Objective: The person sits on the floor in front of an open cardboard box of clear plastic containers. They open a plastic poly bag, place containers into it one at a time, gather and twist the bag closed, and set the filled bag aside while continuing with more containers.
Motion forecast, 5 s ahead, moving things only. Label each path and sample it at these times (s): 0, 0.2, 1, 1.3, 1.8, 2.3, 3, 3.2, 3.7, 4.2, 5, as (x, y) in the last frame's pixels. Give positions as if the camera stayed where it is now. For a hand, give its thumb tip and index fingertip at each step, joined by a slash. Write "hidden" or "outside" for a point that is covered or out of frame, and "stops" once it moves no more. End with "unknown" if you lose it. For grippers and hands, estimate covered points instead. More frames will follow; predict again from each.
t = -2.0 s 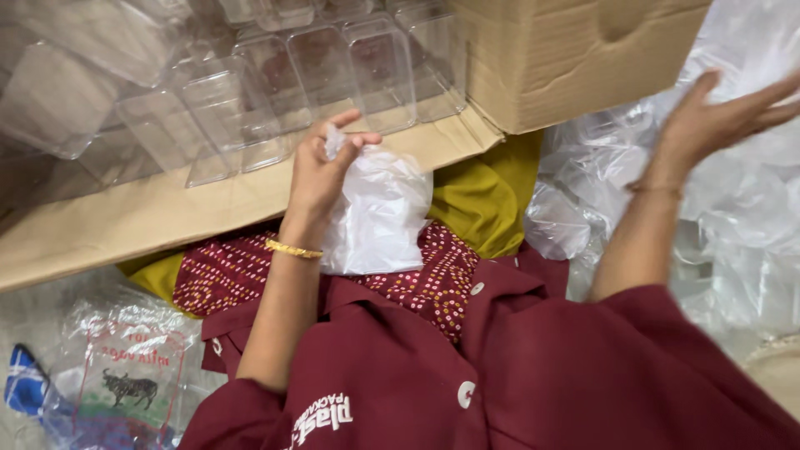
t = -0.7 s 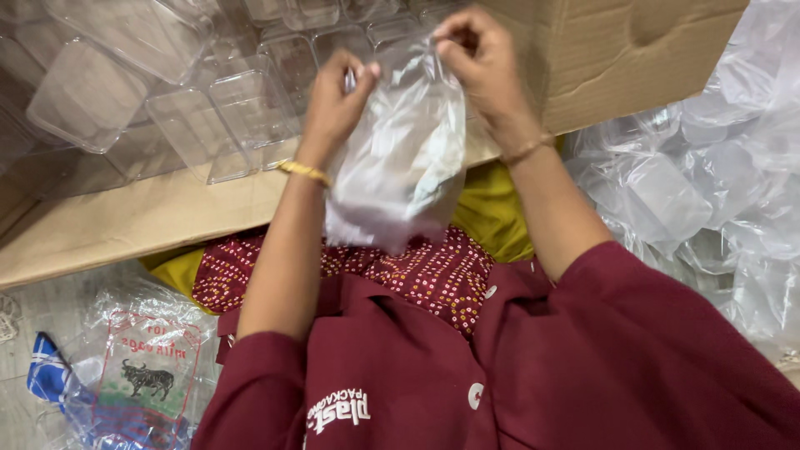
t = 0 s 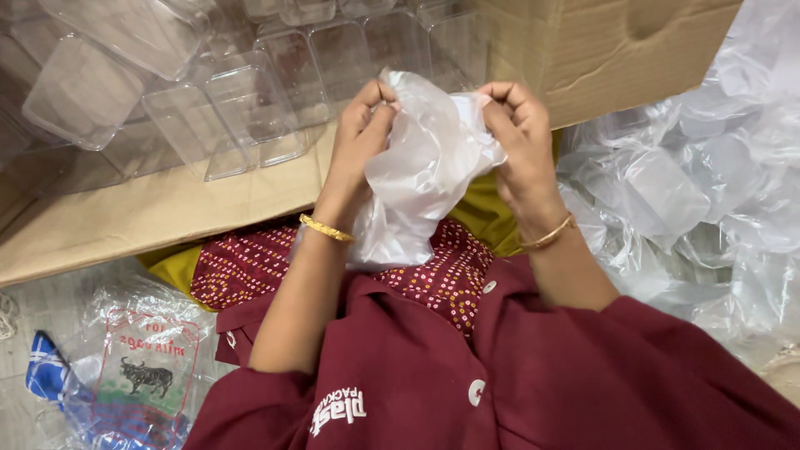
small bunch of clear poly bags: (390, 235) (388, 228) (404, 230) (431, 183) (446, 182) (428, 217) (424, 183) (416, 212) (410, 222) (425, 232) (436, 196)
clear plastic container: (431, 140) (441, 135) (469, 171) (733, 167) hidden hidden hidden hidden hidden hidden hidden
clear poly bag: (428, 135) (442, 112) (444, 165) (742, 160) hidden hidden hidden hidden hidden hidden hidden
clear plastic container: hidden hidden (503, 36) (503, 36) (503, 36) (503, 36) (481, 24) (480, 95) (455, 134) (410, 138) hidden
clear poly bag: hidden hidden hidden hidden hidden (463, 150) (464, 94) (459, 127) (464, 116) (394, 135) hidden
left hand: (396, 106)/(400, 104) (401, 134)/(406, 124) (483, 147)/(482, 129) (473, 95)/(475, 81) (488, 92)/(498, 84) (455, 65)/(455, 90) outside (444, 38)/(455, 33) (416, 135)/(419, 115) (454, 137)/(456, 112) (440, 100)/(462, 101)
right hand: (483, 101)/(477, 94) (479, 132)/(471, 110) (493, 230)/(543, 137) (758, 204)/(711, 169) (495, 120)/(494, 103) (521, 92)/(509, 107) (535, 9)/outside (538, 49)/(532, 35) (486, 124)/(477, 108) (457, 206)/(483, 95) (603, 101)/(625, 68)

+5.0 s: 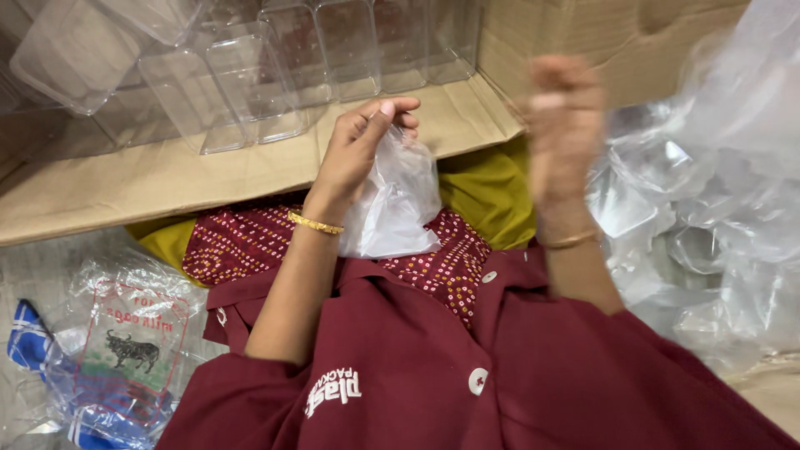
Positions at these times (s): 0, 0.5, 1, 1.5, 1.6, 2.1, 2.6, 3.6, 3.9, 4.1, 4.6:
small bunch of clear poly bags: (394, 200) (388, 205) (379, 226) (317, 222) (321, 215) (360, 253) (369, 238) (404, 234) (409, 243) (399, 246) (395, 200)
clear plastic container: (252, 77) (252, 77) (252, 77) (252, 77) (252, 73) (310, 138) (358, 142) (325, 197) (273, 259) (292, 222) (715, 43)
clear poly bag: hidden hidden (381, 170) (303, 140) (300, 133) (372, 178) (404, 127) (327, 203) (285, 253) (289, 213) (712, 39)
left hand: (390, 107)/(414, 106) (389, 125)/(392, 123) (350, 125)/(359, 145) (228, 85)/(218, 82) (214, 79)/(209, 60) (262, 108)/(277, 98) (290, 158)/(305, 151) (323, 181)/(316, 160) (341, 200)/(338, 181) (341, 162)/(341, 147) (336, 120)/(344, 110)
right hand: (544, 105)/(564, 71) (413, 133)/(409, 130) (392, 117)/(388, 123) (298, 47)/(290, 42) (287, 39)/(273, 22) (346, 84)/(336, 60) (378, 131)/(374, 120) (356, 120)/(340, 119) (355, 238)/(296, 149) (362, 239)/(350, 152) (787, 56)/(770, 33)

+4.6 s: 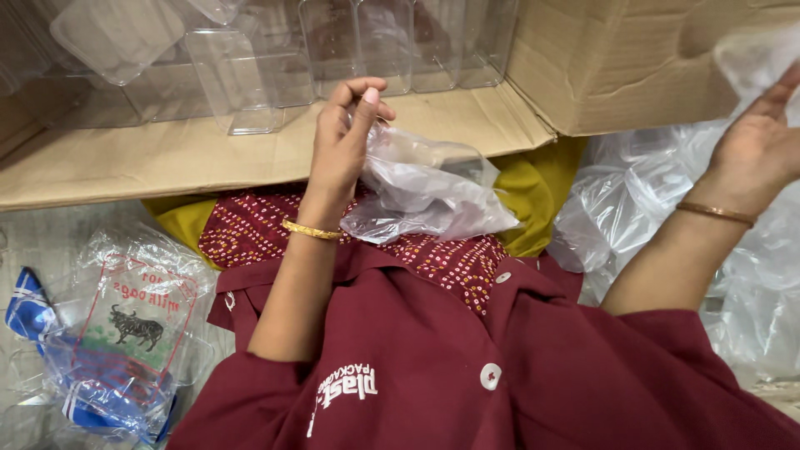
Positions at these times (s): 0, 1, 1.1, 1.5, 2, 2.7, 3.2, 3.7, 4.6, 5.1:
small bunch of clear poly bags: (425, 190) (416, 195) (415, 194) (402, 191) (384, 201) (370, 200) (286, 185) (327, 188) (360, 204) (339, 184)
clear plastic container: (288, 69) (288, 69) (288, 69) (288, 69) (288, 69) (288, 69) (226, 34) (332, 67) hidden (742, 52)
clear poly bag: hidden (401, 129) (401, 128) (385, 111) (386, 144) (383, 142) (283, 75) (355, 63) (258, 86) (732, 55)
left hand: (373, 92)/(382, 85) (348, 88)/(343, 73) (336, 84)/(333, 73) (317, 74)/(357, 82) (359, 92)/(363, 84) (327, 83)/(338, 95) (215, 58)/(198, 52) (293, 36)/(302, 34) (353, 98)/(354, 74) (279, 52)/(303, 62)
right hand: outside (434, 76)/(434, 77) (446, 68)/(445, 71) (383, 81)/(385, 73) (359, 92)/(360, 68) (387, 72)/(384, 83) (294, 21)/(283, 7) (371, 12)/outside (361, 137)/(350, 41) (793, 88)/(780, 64)

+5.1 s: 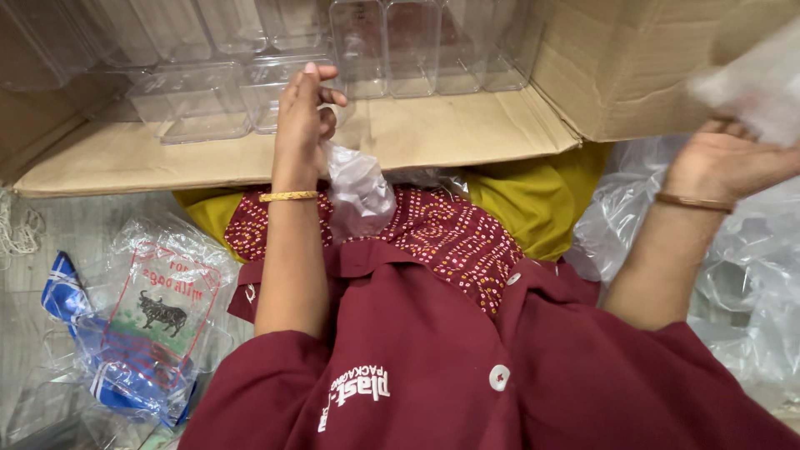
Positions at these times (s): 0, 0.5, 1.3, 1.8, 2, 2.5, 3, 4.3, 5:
clear plastic container: (359, 48) (359, 48) (359, 48) (359, 48) (359, 48) (359, 48) (359, 48) (359, 48) (359, 86)
clear poly bag: hidden hidden (378, 155) (381, 139) (386, 168) (374, 171) (372, 174) (346, 142) (370, 122)
left hand: (311, 63)/(333, 72) (317, 60)/(344, 59) (361, 106)/(359, 86) (352, 98)/(362, 88) (344, 103)/(354, 98) (324, 97)/(332, 91) (322, 101)/(324, 97) (287, 82)/(270, 82) (311, 64)/(314, 80)
right hand: outside (443, 119)/(446, 79) (411, 116)/(407, 101) (374, 140)/(373, 126) (378, 122)/(371, 99) (373, 111)/(366, 114) (348, 123)/(346, 112) (352, 85)/(351, 87) (395, 49)/(389, 45)

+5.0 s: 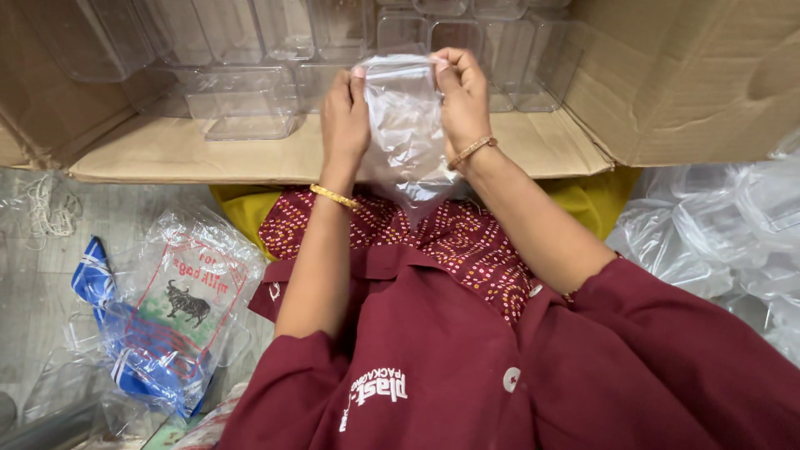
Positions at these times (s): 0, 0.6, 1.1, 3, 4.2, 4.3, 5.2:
clear plastic container: (402, 94) (409, 90) (406, 114) hidden hidden hidden hidden
clear poly bag: (406, 131) (409, 119) (400, 76) hidden hidden hidden hidden
clear poly bag: hidden hidden hidden (430, 151) (423, 144) (412, 147) (446, 112)
left hand: (355, 69)/(355, 85) (367, 57)/(369, 55) (377, 131)/(376, 121) (406, 110)/(419, 93) (450, 96)/(451, 81) (439, 95)/(439, 76) (418, 43)/(427, 17)
right hand: (439, 62)/(433, 58) (427, 52)/(422, 44) (426, 98)/(417, 92) (646, 9)/outside (458, 110)/(462, 93) (459, 108)/(460, 101) (487, 40)/(477, 25)

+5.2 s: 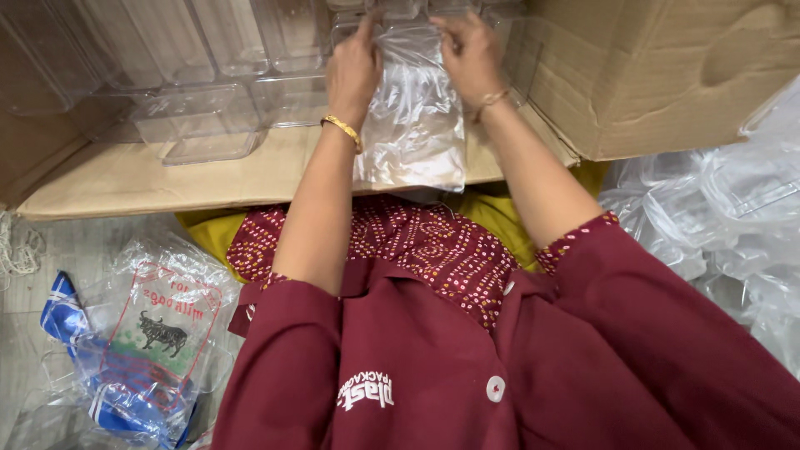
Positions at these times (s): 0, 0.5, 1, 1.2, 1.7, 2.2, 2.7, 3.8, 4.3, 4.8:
clear plastic container: (410, 56) (421, 83) (414, 103) (411, 99) (429, 64) hidden hidden hidden hidden hidden
clear poly bag: (410, 112) (414, 124) (424, 69) (406, 62) (423, 60) hidden hidden hidden hidden hidden
thick white stack of poly bags: hidden hidden hidden hidden hidden hidden (423, 209) (415, 144) (413, 133) (416, 152)
left hand: (373, 43)/(379, 17) (383, 51)/(388, 36) (381, 91)/(388, 93) (385, 119)/(392, 114) (451, 104)/(450, 113) (408, 188)/(411, 169) (403, 227)/(411, 216) (311, 85)/(337, 93) (361, 97)/(369, 88) (408, 116)/(418, 85)
right hand: (443, 35)/(431, 21) (463, 54)/(453, 34) (432, 81)/(431, 81) (430, 88)/(420, 86) (472, 99)/(525, 26) unknown

